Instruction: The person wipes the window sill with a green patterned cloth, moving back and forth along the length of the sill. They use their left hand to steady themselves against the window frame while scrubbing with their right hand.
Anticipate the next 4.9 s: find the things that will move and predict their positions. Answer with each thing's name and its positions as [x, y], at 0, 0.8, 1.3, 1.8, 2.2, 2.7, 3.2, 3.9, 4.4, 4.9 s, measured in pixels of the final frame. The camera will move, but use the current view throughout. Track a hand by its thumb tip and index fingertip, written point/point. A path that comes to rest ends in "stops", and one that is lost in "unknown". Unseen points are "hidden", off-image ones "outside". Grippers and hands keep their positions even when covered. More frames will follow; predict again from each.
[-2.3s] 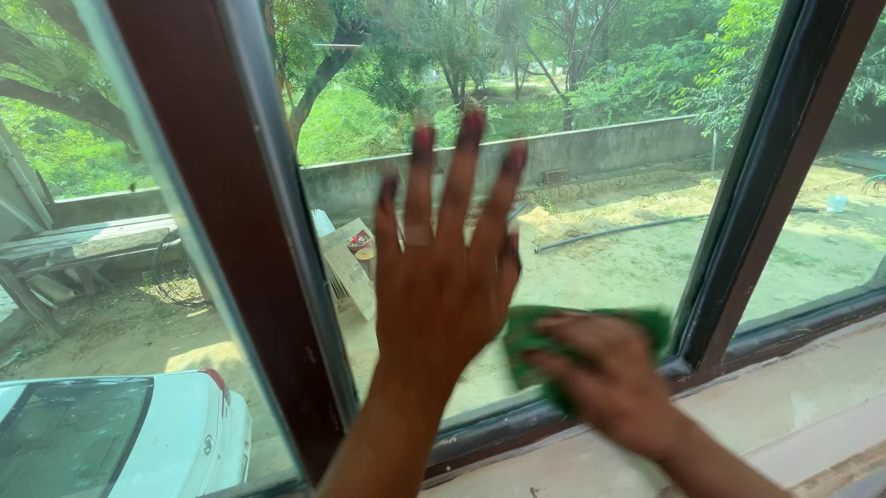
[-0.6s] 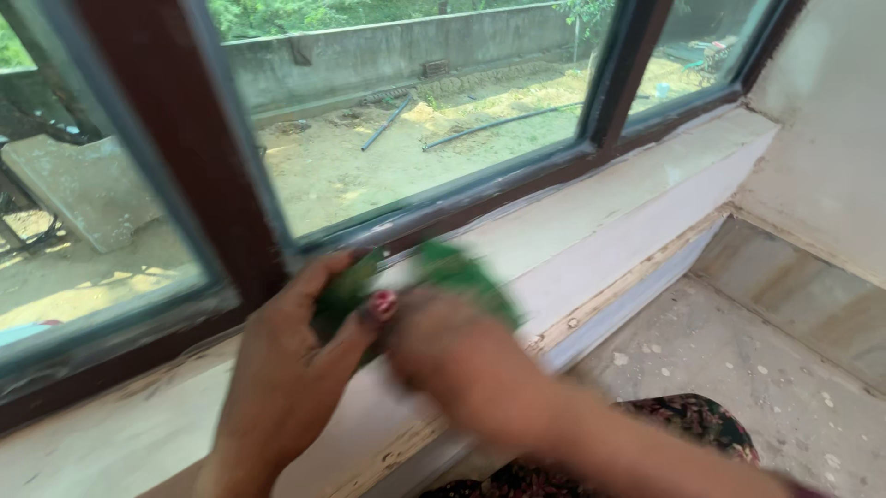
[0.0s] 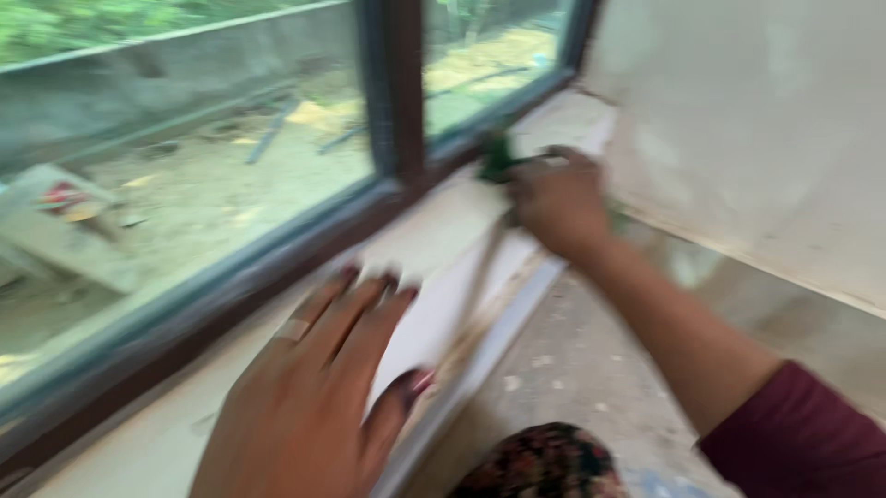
green patterned cloth: [519, 169] [588, 121] [515, 166] [494, 222] [281, 420] outside [287, 401] hidden hidden hidden
left hand: [406, 386]/[393, 304] [530, 270]/[483, 197] [511, 229]/[454, 180] outside/[208, 419] outside outside outside outside unknown
right hand: [510, 197]/[509, 182] [575, 95]/[572, 106] [484, 193]/[489, 173] [444, 230]/[458, 207] outside/[217, 431] outside [269, 465]/[260, 392] outside outside outside

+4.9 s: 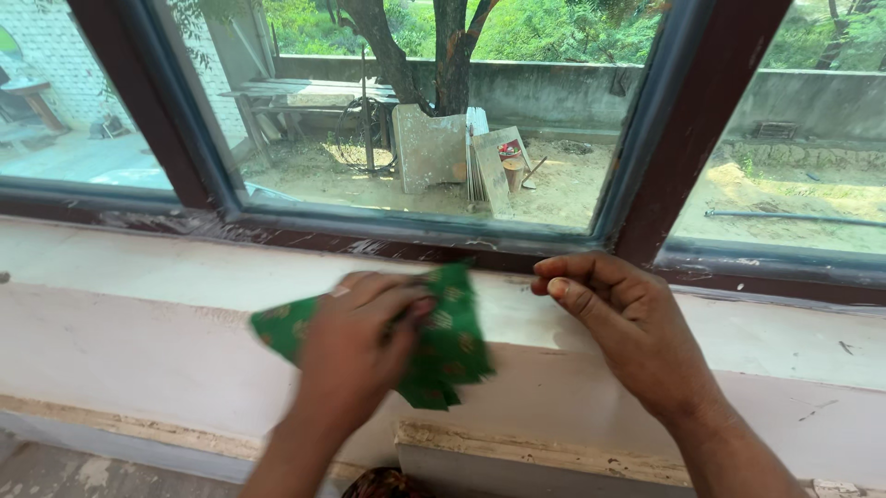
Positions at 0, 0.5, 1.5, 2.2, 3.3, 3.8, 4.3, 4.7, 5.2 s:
green patterned cloth: [388, 332] [393, 318] [426, 318] [271, 295] [503, 325] [145, 287] [446, 315] [286, 301] [221, 289]
left hand: [423, 307]/[422, 292] [465, 317]/[431, 271] [508, 321]/[472, 268] [333, 300]/[309, 254] [604, 360]/[594, 316] [212, 273]/[206, 248] [526, 342]/[528, 301] [350, 296]/[357, 290] [307, 303]/[302, 264]
right hand: [561, 283]/[541, 272] [567, 276]/[546, 264] [553, 274]/[535, 261] [538, 293]/[523, 285] [610, 251]/[583, 239] [618, 262]/[593, 248] [607, 258]/[584, 244] [610, 263]/[586, 250] [607, 265]/[583, 254]

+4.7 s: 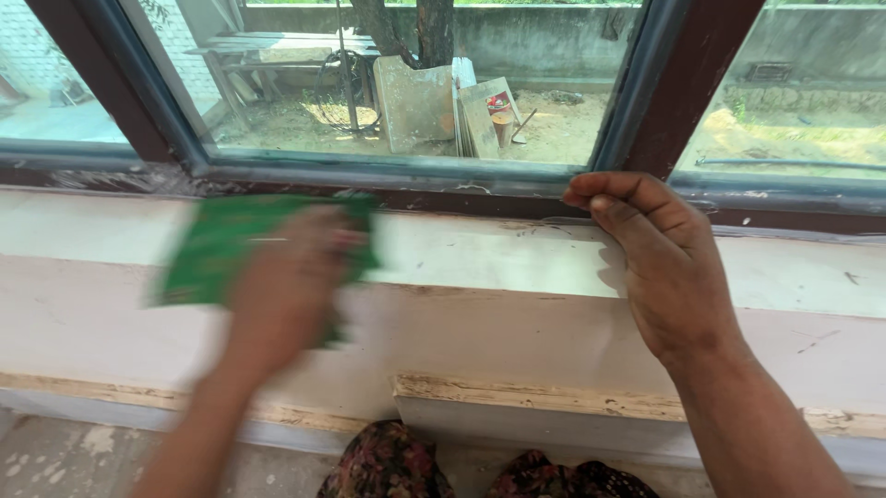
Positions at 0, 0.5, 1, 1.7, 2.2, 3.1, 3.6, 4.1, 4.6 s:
green patterned cloth: [266, 259] [195, 248] [245, 260] [497, 281] [72, 247] [176, 236] outside outside [122, 257]
left hand: [334, 252]/[341, 246] [289, 260]/[281, 220] [307, 253]/[315, 237] [628, 326]/[598, 275] [159, 223]/[148, 201] [261, 216]/[259, 198] [50, 207]/[4, 195] outside [206, 233]/[149, 197]
right hand: [604, 201]/[578, 189] [601, 205]/[575, 194] [596, 206]/[571, 196] [594, 206]/[570, 194] [594, 209]/[572, 196] [482, 237]/[487, 228] [187, 225]/[192, 225] [185, 219]/[182, 220] [193, 207]/[184, 206]

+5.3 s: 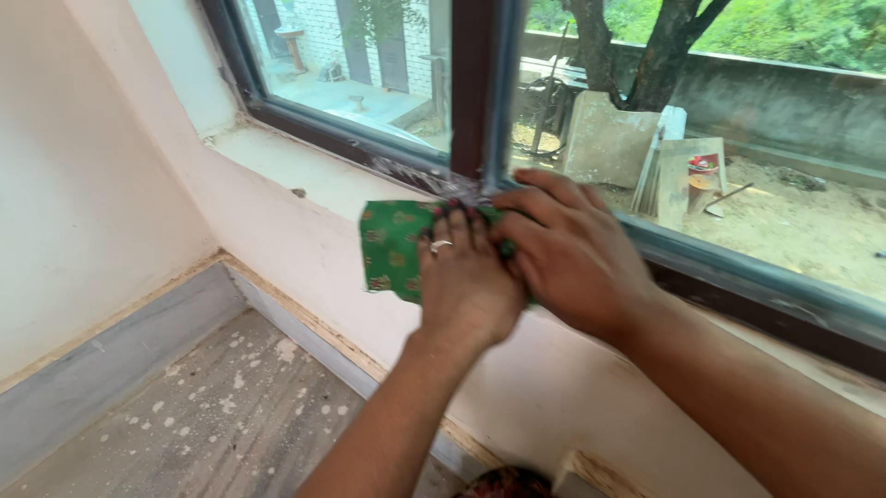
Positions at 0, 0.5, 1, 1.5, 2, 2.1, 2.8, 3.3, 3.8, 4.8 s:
green patterned cloth: [436, 252] [740, 398] outside outside outside outside outside outside outside outside
left hand: [514, 253]/[471, 209] outside/[833, 358] outside [861, 299]/[855, 331] outside/[831, 373] outside/[833, 369] [863, 396]/[817, 353] [874, 384]/[819, 357] outside/[836, 359] [879, 397]/[820, 363]
right hand: [509, 252]/[500, 237] outside outside [753, 456]/[758, 427] outside outside outside [771, 489]/[789, 444] outside outside

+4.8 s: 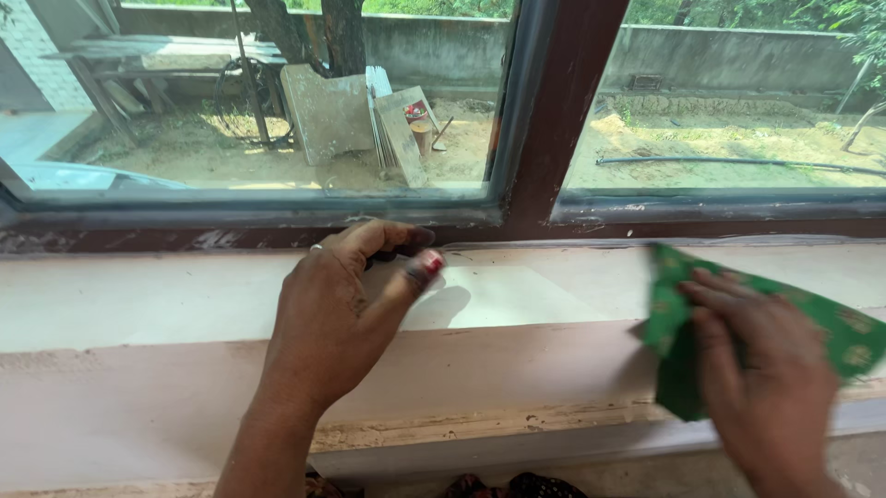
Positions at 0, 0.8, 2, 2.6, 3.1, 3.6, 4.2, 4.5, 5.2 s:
green patterned cloth: [748, 325] [746, 333] [678, 305] [799, 307] [562, 300] [816, 311] [495, 320] [781, 308] [715, 322]
left hand: [431, 262]/[413, 252] [442, 286]/[414, 242] [387, 249]/[401, 232] [401, 253]/[397, 235] [414, 257]/[404, 237] [411, 263]/[401, 242] [403, 275]/[402, 240] [413, 264]/[401, 238] [416, 272]/[404, 244]
right hand: [696, 311]/[684, 287] [700, 321]/[690, 296] [588, 296]/[615, 273] [757, 309]/[742, 281] [488, 323]/[494, 293] [763, 294]/[775, 266] [414, 356]/[417, 317] [753, 314]/[745, 285] [669, 317]/[661, 301]

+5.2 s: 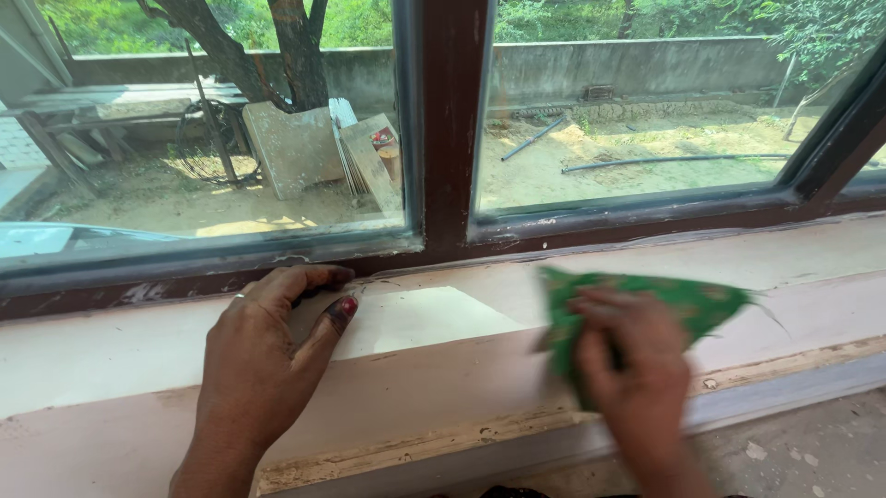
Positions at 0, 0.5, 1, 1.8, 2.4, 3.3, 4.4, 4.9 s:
green patterned cloth: [630, 321] [538, 325] [658, 299] [473, 322] [606, 310] [687, 291] [515, 310] [592, 294]
left hand: [344, 305]/[332, 278] [340, 301]/[325, 272] [334, 299]/[331, 268] [328, 290]/[320, 281] [325, 282]/[317, 275] [341, 304]/[329, 281] [348, 375]/[322, 332] [418, 253]/[434, 228]
right hand: [590, 320]/[581, 306] [477, 327]/[471, 316] [634, 302]/[625, 275] [413, 314]/[413, 300] [547, 306]/[543, 290] [652, 265]/[659, 251] [450, 319]/[450, 290] [578, 302]/[574, 281]

